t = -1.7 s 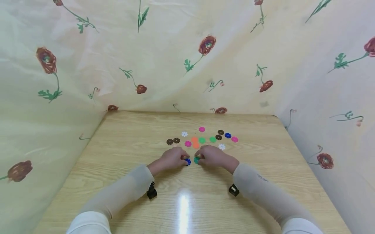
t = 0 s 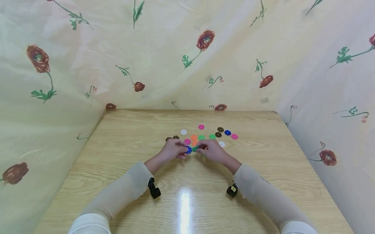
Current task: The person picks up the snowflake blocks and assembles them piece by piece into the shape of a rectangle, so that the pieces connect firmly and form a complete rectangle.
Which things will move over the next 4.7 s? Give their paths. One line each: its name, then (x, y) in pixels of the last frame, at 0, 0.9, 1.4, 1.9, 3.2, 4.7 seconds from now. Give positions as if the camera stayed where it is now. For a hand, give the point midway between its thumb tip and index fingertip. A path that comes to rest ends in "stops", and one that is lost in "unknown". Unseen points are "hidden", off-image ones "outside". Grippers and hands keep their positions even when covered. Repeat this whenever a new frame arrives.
blue snowflake block: (189, 150) (189, 153) (192, 156) (191, 159) stops
light green snowflake block: (204, 153) (204, 153) (204, 153) (204, 153) (196, 148) (191, 149)
left hand: (194, 148) (194, 150) (197, 155) (198, 159) stops

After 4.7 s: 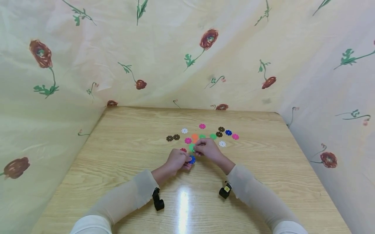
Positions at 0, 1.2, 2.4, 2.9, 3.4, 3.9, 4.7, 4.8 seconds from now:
right hand: (199, 148) (200, 149) (199, 148) (200, 148) (199, 150) (198, 151) (205, 144) (209, 142)

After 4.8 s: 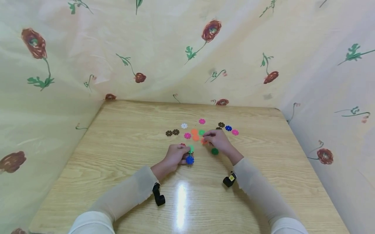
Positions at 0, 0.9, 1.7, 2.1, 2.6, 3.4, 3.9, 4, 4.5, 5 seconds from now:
orange snowflake block: (204, 142) (201, 141) (193, 144) (193, 146) (192, 147) stops
right hand: (209, 138) (207, 142) (199, 144) (198, 146) (198, 147) (197, 147) (213, 139) (216, 144) (215, 150) (190, 145)

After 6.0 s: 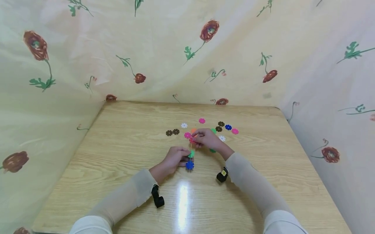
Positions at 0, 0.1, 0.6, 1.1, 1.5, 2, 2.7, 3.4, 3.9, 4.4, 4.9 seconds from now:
dark green snowflake block: (213, 150) (213, 150) hidden hidden hidden hidden (212, 147) (198, 138) (196, 139) stops
right hand: (198, 138) (198, 139) (197, 142) (197, 143) (198, 142) (201, 139) (218, 149) (205, 137) stops

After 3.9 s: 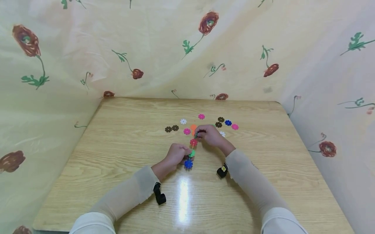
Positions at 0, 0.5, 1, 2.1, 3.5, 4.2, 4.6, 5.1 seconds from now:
blue snowflake block: (188, 164) (188, 164) (188, 164) (189, 168) (190, 174) stops
dark green snowflake block: (190, 159) (190, 159) (190, 159) (190, 162) (191, 168) stops
light green snowflake block: (192, 153) (193, 153) (192, 154) (192, 156) (192, 162) stops
orange snowflake block: (193, 148) (193, 147) (193, 148) (193, 151) (193, 157) stops
red snowflake block: (193, 142) (194, 142) (194, 143) (194, 146) (193, 151) stops
dark green snowflake block: (196, 136) (195, 136) (196, 137) (195, 139) (194, 145) stops
left hand: (198, 152) (198, 152) (198, 153) (199, 143) (200, 149) (199, 148) stops
right hand: (202, 135) (202, 136) (203, 136) (202, 140) (200, 144) (204, 132) (201, 136) (202, 138)

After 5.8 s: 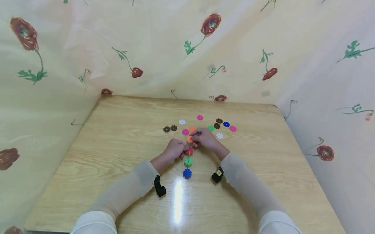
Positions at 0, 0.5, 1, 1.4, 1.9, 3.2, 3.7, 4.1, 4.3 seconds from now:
light green snowflake block: (200, 129) (200, 129) (200, 129) (200, 129) (200, 129) (194, 140) stops
left hand: (195, 149) (193, 150) (192, 150) (195, 150) (195, 141) (194, 143) stops

